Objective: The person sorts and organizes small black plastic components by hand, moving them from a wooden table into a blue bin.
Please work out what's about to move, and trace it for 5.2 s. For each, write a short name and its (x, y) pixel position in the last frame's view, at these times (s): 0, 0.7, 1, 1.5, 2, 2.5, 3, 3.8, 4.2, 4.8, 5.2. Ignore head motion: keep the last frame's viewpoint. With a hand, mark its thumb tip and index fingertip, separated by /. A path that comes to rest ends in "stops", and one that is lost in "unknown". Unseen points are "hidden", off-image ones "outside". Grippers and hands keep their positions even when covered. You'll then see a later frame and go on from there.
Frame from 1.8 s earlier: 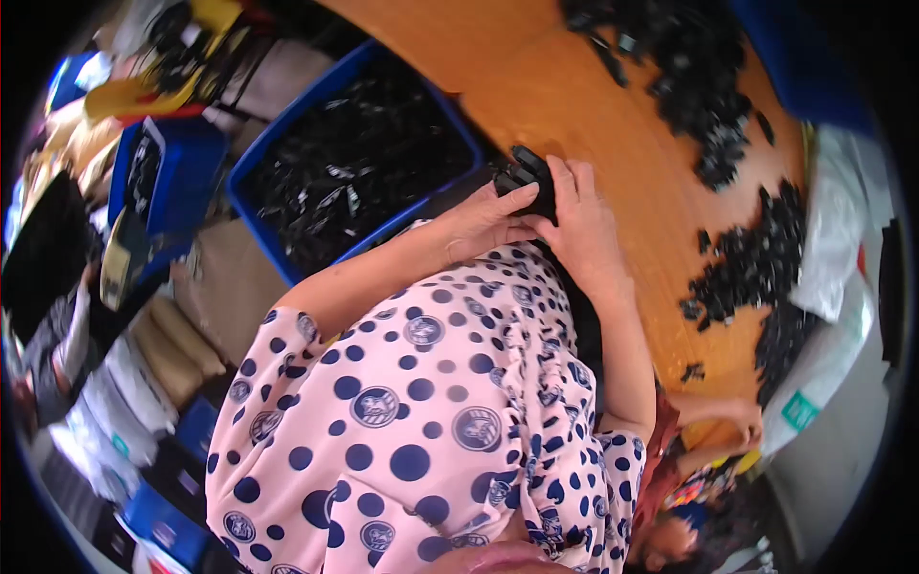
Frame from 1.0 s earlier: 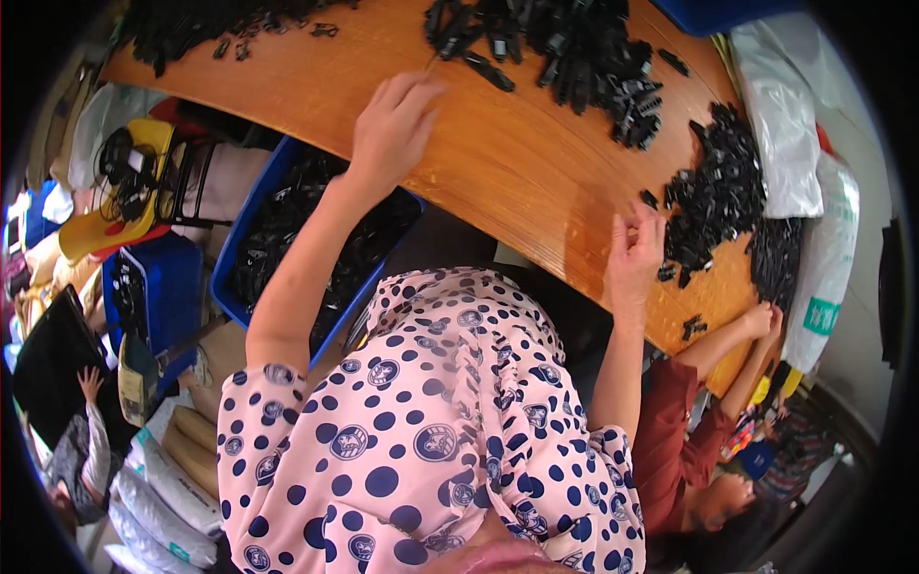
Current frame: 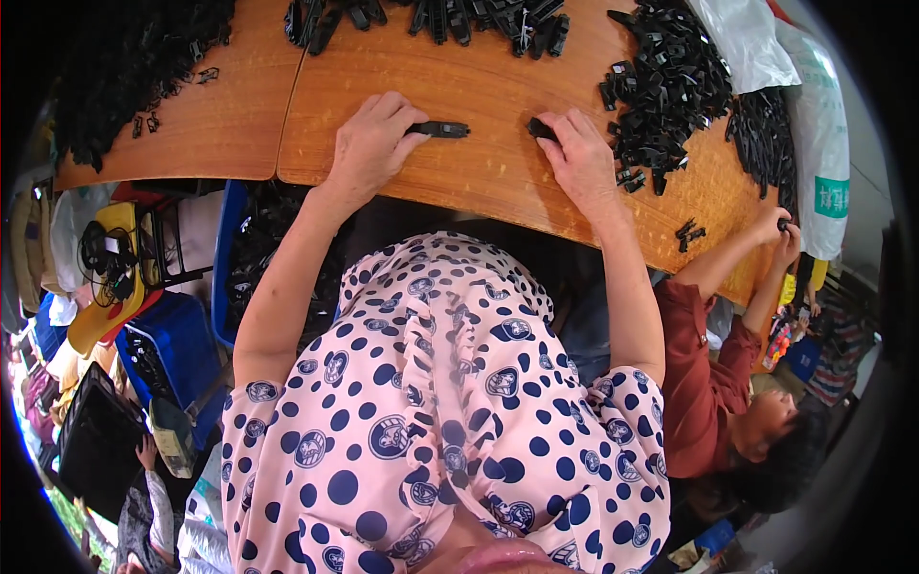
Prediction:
long black plastic clip: (438, 129) (451, 135) (442, 137) (442, 151) stops
long black plastic clip: hidden hidden hidden hidden (331, 53) (340, 72) (365, 84) (468, 97) (472, 101) (471, 119) (476, 118)
long black plastic clip: hidden hidden hidden (330, 26) (370, 63) (370, 63) (370, 63) (474, 84) stops
long black plastic clip: hidden hidden hidden hidden (436, 78) (436, 78) (436, 78) (439, 54) stops
small black plastic insert: (541, 131) (480, 138) hidden hidden hidden hidden hidden hidden hidden hidden hidden
left hand: (418, 138)/(420, 115) (438, 142)/(435, 128) (441, 145)/(438, 122) (337, 37)/(328, 28) (298, 63)/(301, 42) (319, 79)/(322, 60) (333, 82)/(363, 52) (439, 103)/(462, 74) (440, 108)/(451, 88) (440, 124)/(437, 108) (443, 121)/(441, 106)
right hand: (543, 138)/(546, 121) (490, 147)/(494, 138) (476, 145)/(480, 131) (515, 147)/(519, 144) (513, 147)/(517, 145) unknown

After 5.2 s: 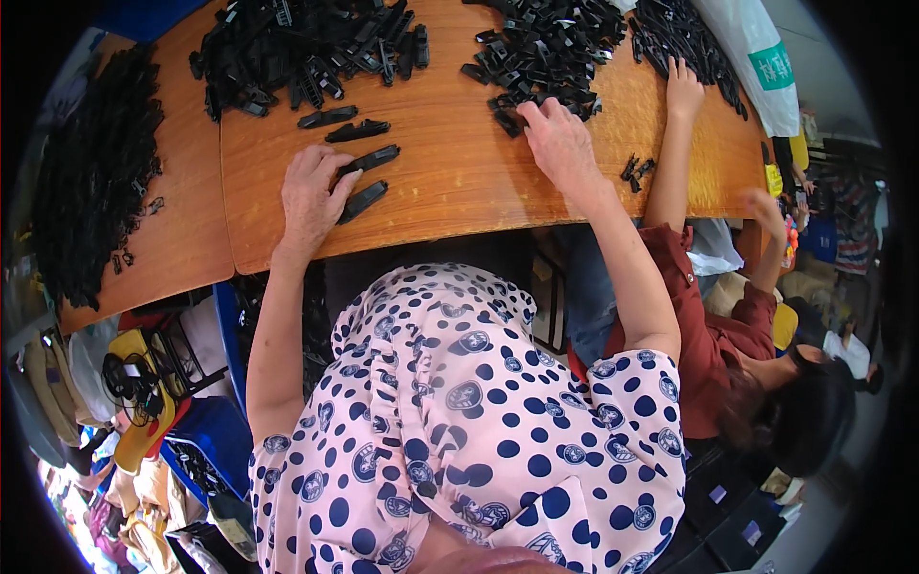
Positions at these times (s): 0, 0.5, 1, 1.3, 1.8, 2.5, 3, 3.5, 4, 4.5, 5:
long black plastic clip: (370, 159) (367, 166) (362, 167) (362, 170) (352, 171) (362, 184) stops
long black plastic clip: (358, 131) (358, 131) (358, 131) (358, 131) (358, 131) (359, 134) (368, 151) (362, 148) (359, 146) (366, 157) (366, 157)
long black plastic clip: (327, 116) (327, 116) (327, 116) (327, 116) (327, 116) (327, 116) (327, 116) (327, 116) (327, 116) (330, 117) (373, 123)
small black plastic insert: (508, 122) (495, 112) (464, 137) (420, 155) hidden hidden hidden hidden hidden hidden hidden
small black plastic insert: hidden hidden hidden hidden hidden (466, 110) (455, 127) (418, 137) hidden hidden hidden
small black plastic insert: hidden hidden hidden hidden hidden hidden hidden hidden hidden (448, 68) (451, 92)
left hand: (353, 172)/(345, 160) (355, 178)/(349, 164) (359, 179)/(353, 163) (361, 181)/(355, 164) (361, 181)/(359, 168) (347, 150)/(344, 139) (355, 151)/(349, 138) (367, 157)/(360, 144) (367, 157)/(362, 144) (323, 119)/(314, 108) (371, 129)/(362, 113)
right hand: (530, 126)/(522, 113) (501, 123)/(491, 101) (465, 144)/(469, 128) (420, 162)/(421, 144) (387, 179)/(391, 164) (468, 122)/(454, 102) (454, 131)/(452, 119) (415, 146)/(418, 131) (397, 151)/(408, 137) (458, 76)/(440, 63) (448, 99)/(448, 81)

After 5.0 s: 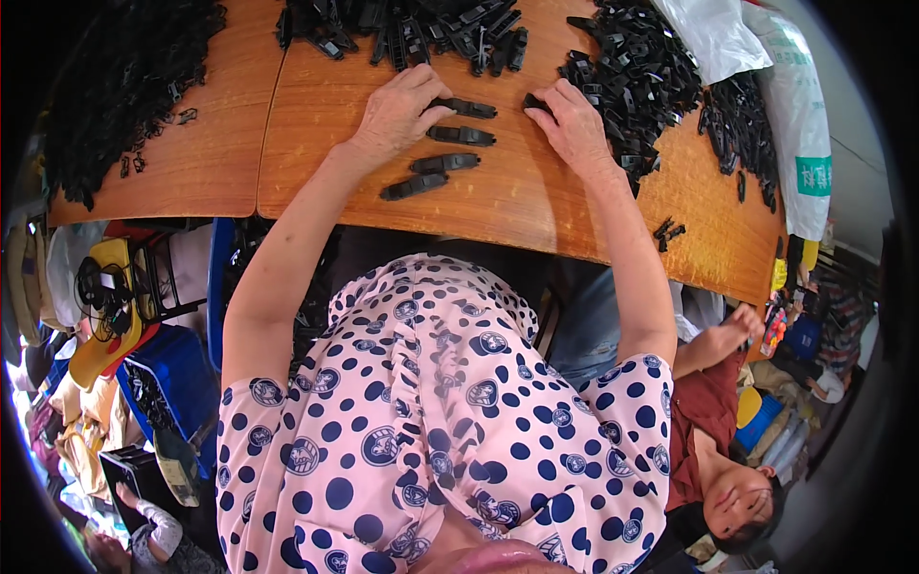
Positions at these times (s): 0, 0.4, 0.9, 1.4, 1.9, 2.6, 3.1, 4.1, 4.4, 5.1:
long black plastic clip: (465, 108) (467, 104) (482, 106) (485, 124) (485, 124) (485, 124) (485, 124) hidden hidden hidden
long black plastic clip: hidden hidden hidden (480, 59) (471, 96) (481, 121) (478, 115) hidden hidden hidden
small black plastic insert: (536, 103) (496, 115) hidden hidden hidden hidden hidden hidden hidden hidden
small black plastic insert: hidden hidden hidden (575, 71) (535, 111) (509, 123) hidden hidden hidden hidden
left hand: (447, 110)/(443, 91) (452, 116)/(446, 99) (452, 108)/(450, 93) (460, 54)/(485, 46) (457, 103)/(458, 93) (459, 126)/(458, 110) (450, 117)/(446, 105) (281, 283)/(286, 264) (249, 294)/(231, 291) (527, 62)/(530, 33)
right hand: (530, 109)/(537, 92) (497, 124)/(507, 112) (518, 110)/(527, 88) (587, 94)/(580, 78) (532, 117)/(536, 101) (514, 132)/(523, 118) (495, 124)/(501, 105) (266, 274)/(249, 257) (341, 226)/(324, 201) (611, 197)/(628, 186)

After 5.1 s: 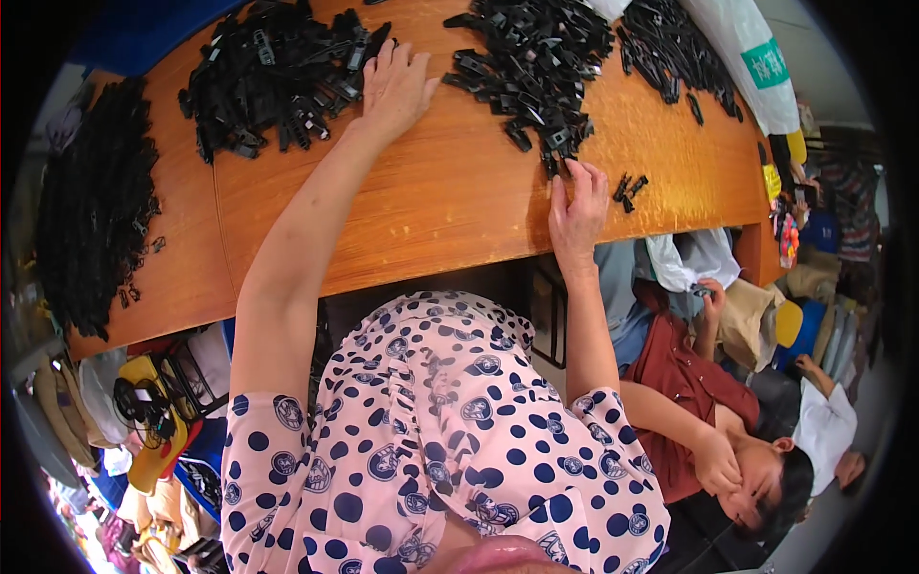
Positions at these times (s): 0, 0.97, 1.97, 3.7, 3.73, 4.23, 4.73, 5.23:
long black plastic clip: hidden (336, 202) (369, 228) (382, 230) stops
long black plastic clip: hidden (307, 208) (303, 221) (364, 189) (365, 189) (387, 195) (382, 189) (387, 202)
long black plastic clip: hidden (320, 168) (320, 168) (320, 168) (320, 168) (320, 168) (320, 168) (352, 157)
small black plastic insert: (563, 168) (526, 175) (448, 192) hidden hidden hidden hidden hidden
small black plastic insert: hidden hidden hidden (500, 154) (501, 155) (426, 184) hidden hidden
left hand: (432, 81)/(424, 52) (351, 228)/(337, 210) (362, 230)/(356, 214) (357, 201)/(353, 188) (355, 200)/(349, 187) (383, 203)/(374, 189) (381, 199)/(372, 183) (349, 170)/(342, 151)
right hand: (559, 178)/(570, 161) (531, 177)/(526, 170) (446, 204)/(444, 186) (505, 155)/(506, 145) (505, 157)/(508, 146) (431, 192)/(432, 177) (406, 190)/(413, 175) (497, 128)/(495, 113)

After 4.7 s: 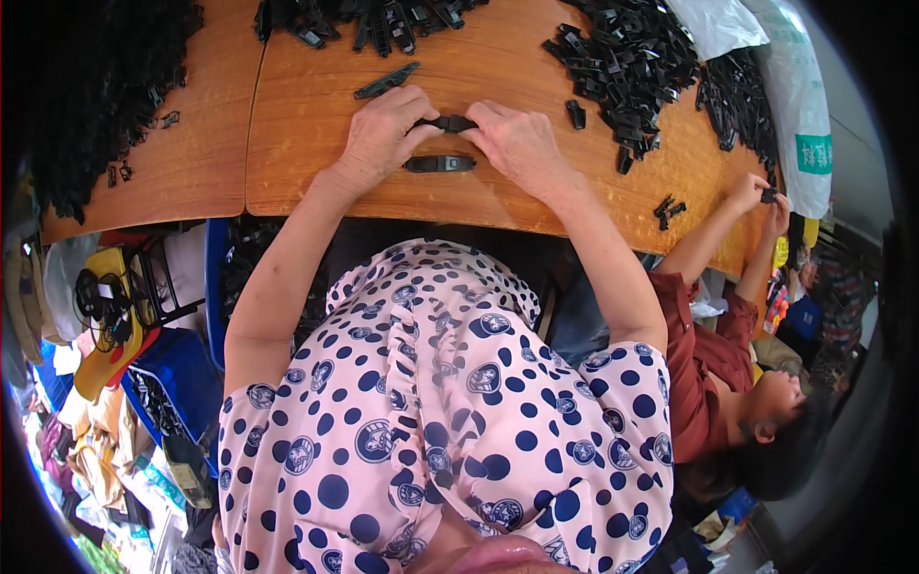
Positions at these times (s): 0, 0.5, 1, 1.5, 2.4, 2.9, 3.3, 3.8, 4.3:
long black plastic clip: (386, 80) (423, 81) (471, 95) (476, 103) (473, 115) stops
long black plastic clip: hidden hidden hidden hidden hidden (392, 43) (431, 88) (480, 101) (477, 103)
small black plastic insert: (576, 113) (569, 105) (570, 118) (505, 105) hidden hidden hidden hidden hidden
small black plastic insert: hidden hidden hidden hidden hidden (543, 44) (514, 87) (519, 88) hidden
left hand: (432, 135)/(429, 116) (409, 95)/(409, 73) (450, 86)/(476, 76) (453, 108)/(450, 94) (449, 120)/(447, 103) (387, 62)/(380, 43) (411, 100)/(410, 83) (453, 102)/(455, 89) (458, 102)/(459, 94)
right hand: (464, 134)/(476, 122) (569, 107)/(571, 93) (567, 123)/(577, 112) (508, 115)/(515, 104) (528, 64)/(541, 48) (545, 55)/(544, 43) (517, 93)/(515, 80) (523, 93)/(528, 78) (490, 115)/(498, 101)

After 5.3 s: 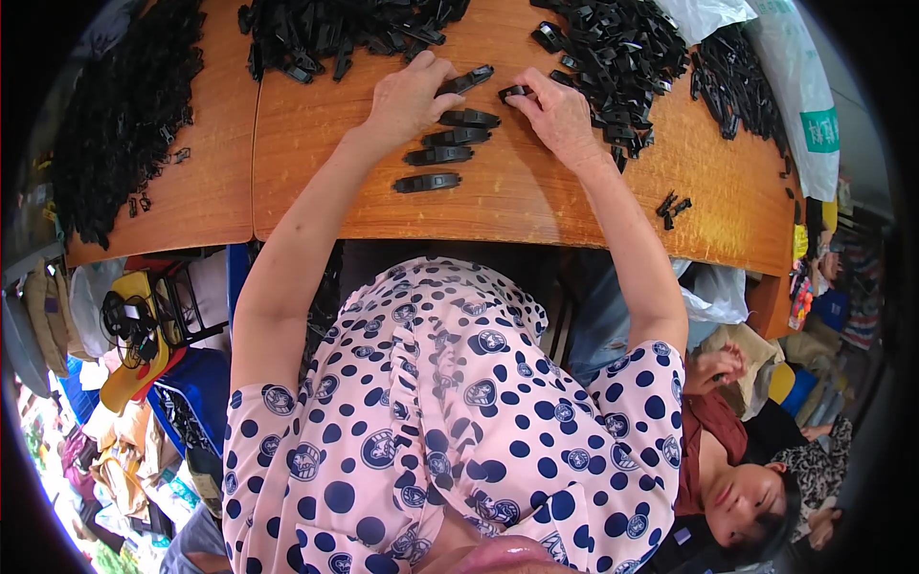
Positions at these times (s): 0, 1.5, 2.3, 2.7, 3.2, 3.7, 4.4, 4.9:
long black plastic clip: (457, 138) (434, 145) hidden hidden hidden hidden hidden hidden
long black plastic clip: (465, 80) (431, 114) hidden hidden hidden hidden hidden hidden
long black plastic clip: hidden hidden hidden outside outside outside (479, 63) (477, 101)
left hand: (453, 93)/(448, 79) (415, 253)/(425, 262) (290, 304)/(297, 285) (248, 263)/(222, 259) (498, 19)/outside (483, 1)/outside (441, 46)/(442, 24) (482, 125)/(481, 112)
right hand: (508, 98)/(518, 85) (468, 123)/(471, 103) (274, 274)/(260, 266) (421, 147)/(410, 131) (477, 133)/(475, 126) (462, 135)/(463, 128) (576, 105)/(587, 96) (577, 103)/(587, 92)

